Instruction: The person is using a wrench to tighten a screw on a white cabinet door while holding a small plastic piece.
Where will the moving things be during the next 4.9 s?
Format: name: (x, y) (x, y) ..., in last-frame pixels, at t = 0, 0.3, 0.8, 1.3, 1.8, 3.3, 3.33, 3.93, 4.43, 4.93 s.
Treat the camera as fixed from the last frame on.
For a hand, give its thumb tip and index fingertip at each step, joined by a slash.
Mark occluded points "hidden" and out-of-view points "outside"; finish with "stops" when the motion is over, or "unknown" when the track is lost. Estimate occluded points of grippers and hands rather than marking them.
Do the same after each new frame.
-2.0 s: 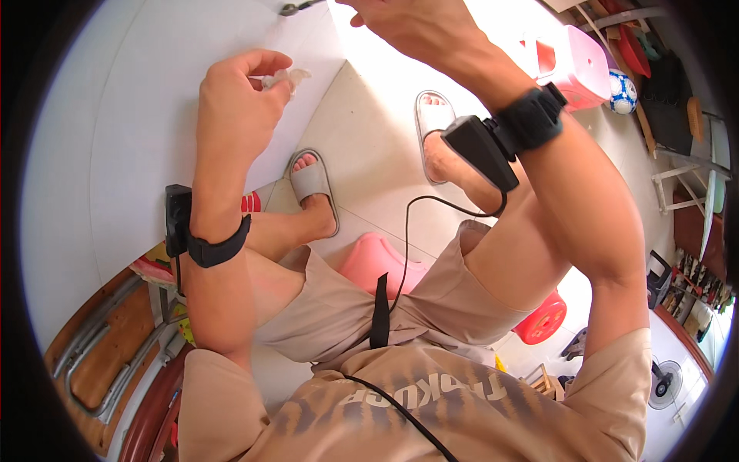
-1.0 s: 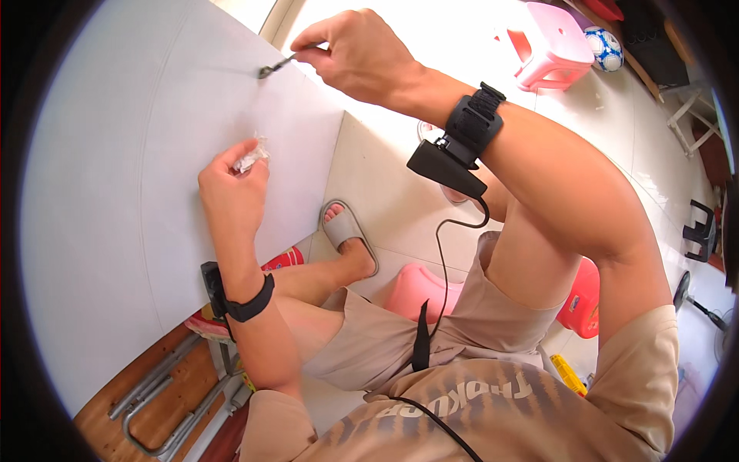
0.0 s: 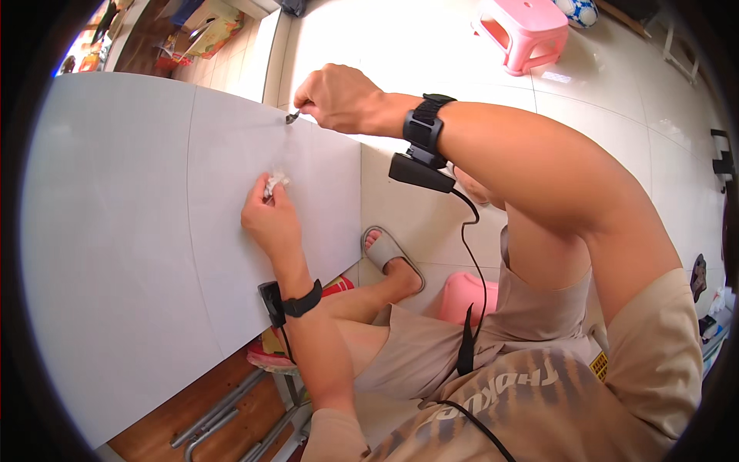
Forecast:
long metal scraper tool with round head: (298, 113) (284, 125) (285, 122) (281, 203) (267, 265) (262, 189) (262, 192) (273, 194) (278, 224) (270, 246)
small crumpled white tissue: (275, 184) (267, 150) hidden hidden hidden hidden hidden (270, 202) (253, 242) (238, 284)
left hand: (277, 185)/(269, 175) (269, 155)/(264, 144) (318, 194)/(319, 201) (406, 232)/(410, 230) (433, 257)/(438, 251) (342, 229)/(344, 224) (328, 227)/(329, 222) (269, 212)/(265, 204) (287, 283)/(290, 278) (231, 298)/(233, 283)
right hand: (309, 108)/(306, 109) (288, 114)/(291, 117) (286, 110)/(294, 112) (299, 196)/(294, 190) (301, 257)/(283, 258) (268, 190)/(266, 176) (269, 191)/(271, 180) (276, 194)/(279, 182) (279, 212)/(290, 198) (273, 234)/(279, 216)

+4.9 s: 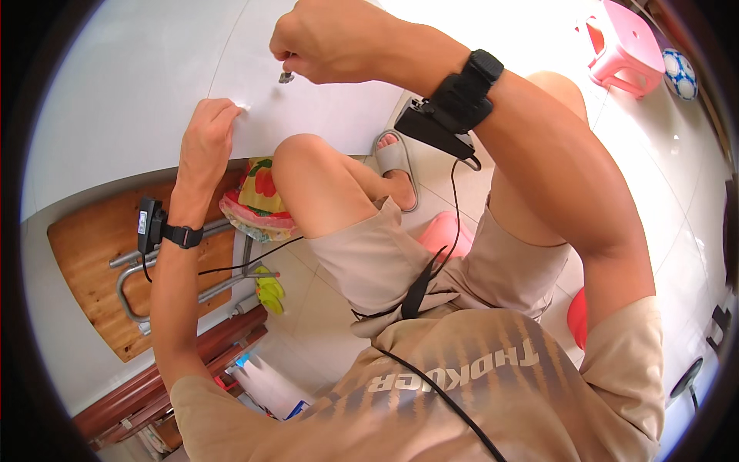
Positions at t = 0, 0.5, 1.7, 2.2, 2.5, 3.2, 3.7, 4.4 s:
long metal scraper tool with round head: (286, 73) (267, 74) (190, 66) (151, 68) (165, 81) (168, 98) (163, 106) (163, 98)
small crumpled white tissue: (241, 110) (274, 124) (190, 145) (124, 114) (91, 112) hidden hidden hidden
left hand: (228, 121)/(238, 108) (261, 132)/(271, 124) (203, 152)/(194, 145) (128, 127)/(120, 119) (90, 129)/(83, 119) unknown
right hand: (294, 63)/(309, 52) (277, 56)/(281, 54) (214, 73)/(210, 67) (195, 78)/(163, 64) (211, 105)/(175, 84) (221, 114)/(176, 97) (218, 114)/(177, 100) (217, 102)/(179, 89)

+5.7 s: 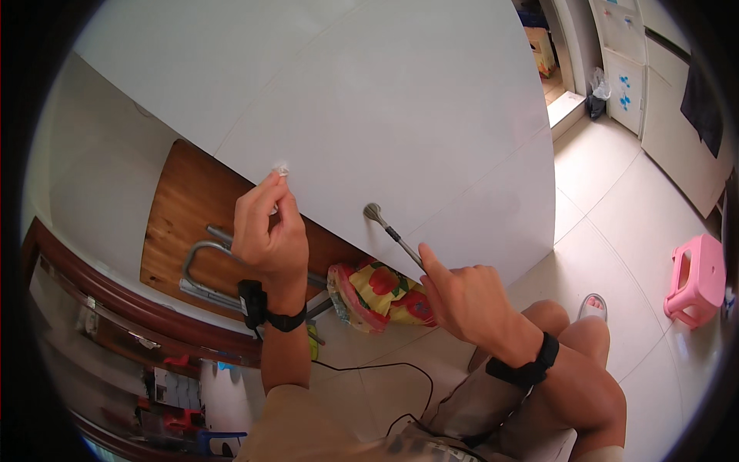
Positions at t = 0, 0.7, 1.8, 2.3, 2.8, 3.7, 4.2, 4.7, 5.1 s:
long metal scraper tool with round head: (405, 247) (421, 262) (417, 235) (424, 233) (433, 182) (426, 214) (495, 150) (513, 150) (529, 145)
small crumpled white tissue: (281, 174) (399, 280) (398, 269) (291, 164) (432, 275) (457, 284) (471, 289) (477, 293) (471, 292)
left hand: (290, 192)/(293, 188) (400, 286)/(398, 288) (396, 277)/(395, 280) (293, 175)/(294, 177) (430, 281)/(431, 278) (448, 297)/(447, 296) (460, 298)/(459, 297) (472, 300)/(469, 301) (465, 298)/(462, 299)
right hand: (433, 285)/(430, 253) (448, 301)/(449, 263) (437, 278)/(450, 273) (448, 262)/(453, 254) (464, 245)/(459, 194) (458, 266)/(447, 214) (497, 214)/(495, 172) (515, 201)/(516, 164) (526, 193)/(529, 159)

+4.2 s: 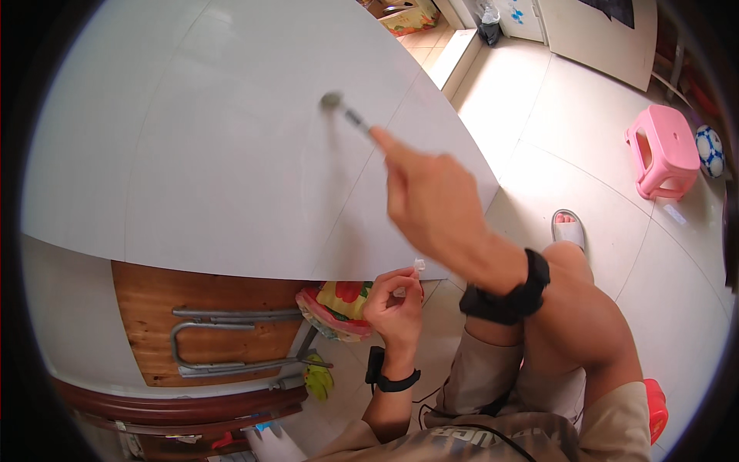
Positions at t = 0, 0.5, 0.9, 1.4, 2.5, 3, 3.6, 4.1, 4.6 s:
long metal scraper tool with round head: (364, 127) (385, 117) (400, 103) (391, 134) (416, 110) (397, 138) (354, 210) (386, 122) (428, 80)
right hand: (394, 189)/(375, 148) (409, 166)/(397, 128) (418, 153)/(408, 117) (415, 188)/(405, 144) (420, 166)/(420, 132) (400, 209)/(406, 167) (380, 261)/(375, 207) (406, 182)/(409, 148) (428, 139)/(429, 121)

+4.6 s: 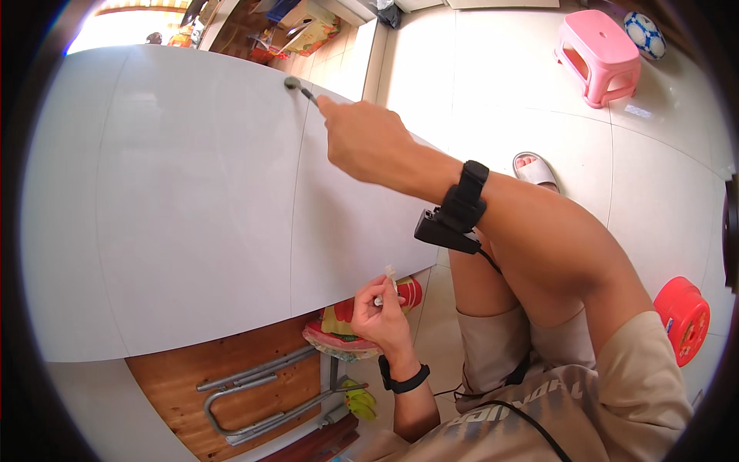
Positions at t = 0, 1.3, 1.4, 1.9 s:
long metal scraper tool with round head: (313, 99) (297, 122) (299, 119) (332, 88)
small crumpled white tissue: (390, 276) (235, 161) (235, 161) hidden
left hand: (388, 283)/(385, 286) (234, 174)/(235, 166) (230, 160)/(231, 153) (286, 128)/(288, 123)
right hand: (335, 154)/(332, 136) (320, 148)/(315, 125) (318, 149)/(315, 127) (340, 110)/(350, 112)

